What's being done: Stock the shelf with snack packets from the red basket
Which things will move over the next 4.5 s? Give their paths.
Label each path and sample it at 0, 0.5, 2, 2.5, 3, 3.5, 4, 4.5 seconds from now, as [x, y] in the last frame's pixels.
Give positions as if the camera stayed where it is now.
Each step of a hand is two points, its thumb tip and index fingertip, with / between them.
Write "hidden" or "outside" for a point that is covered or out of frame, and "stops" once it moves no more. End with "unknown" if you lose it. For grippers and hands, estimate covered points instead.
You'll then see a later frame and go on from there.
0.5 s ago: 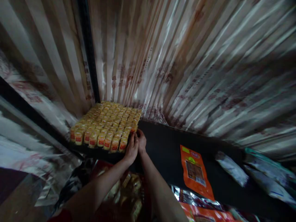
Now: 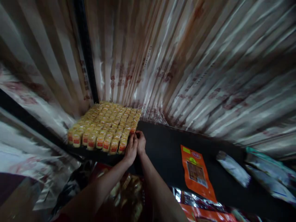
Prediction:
small yellow snack packet with red label: hidden hidden hidden [114, 190] [126, 192] [134, 174] [137, 144] [132, 136]
right hand: [135, 134]/[135, 134] [135, 137]/[135, 134] [104, 200]/[100, 196] [111, 196]/[114, 182] [125, 198]/[126, 182] [134, 184]/[133, 173] [137, 149]/[138, 146] [133, 139]/[134, 136]

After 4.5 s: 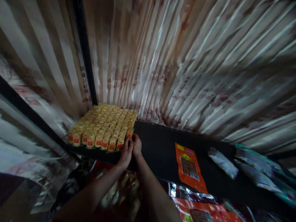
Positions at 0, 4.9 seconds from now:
left hand: [132, 144]/[130, 137] [118, 189]/[122, 182]
right hand: [131, 138]/[131, 135] [128, 189]/[127, 182]

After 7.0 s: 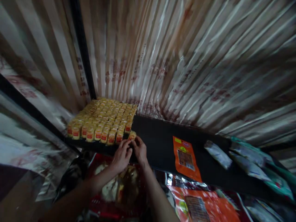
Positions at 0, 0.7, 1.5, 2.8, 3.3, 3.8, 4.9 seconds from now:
small yellow snack packet with red label: [132, 136] [127, 131] stops
left hand: [131, 149]/[132, 141] [132, 143]/[129, 135] [131, 141]/[130, 135] [130, 137]/[129, 133] stops
right hand: [132, 140]/[133, 136] [130, 135]/[131, 130] [131, 134]/[131, 129] unknown

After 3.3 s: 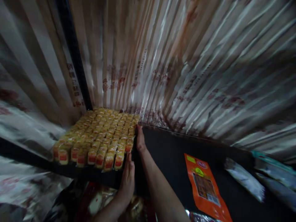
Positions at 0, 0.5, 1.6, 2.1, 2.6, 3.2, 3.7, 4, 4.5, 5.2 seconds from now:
small yellow snack packet with red label: hidden hidden hidden hidden hidden [116, 203] [131, 203] [139, 197] [137, 180] [135, 165]

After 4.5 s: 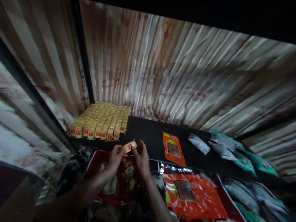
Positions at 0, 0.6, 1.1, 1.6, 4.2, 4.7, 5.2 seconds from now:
small yellow snack packet with red label: [130, 146] [128, 139] [124, 131] stops
left hand: [126, 147]/[124, 148] [121, 141]/[122, 134] [123, 146]/[124, 137] [124, 147]/[123, 135] unknown
right hand: [134, 147]/[139, 140] [129, 140]/[128, 137] [125, 132]/[126, 130] [125, 133]/[125, 130] [116, 168]/[115, 169] unknown

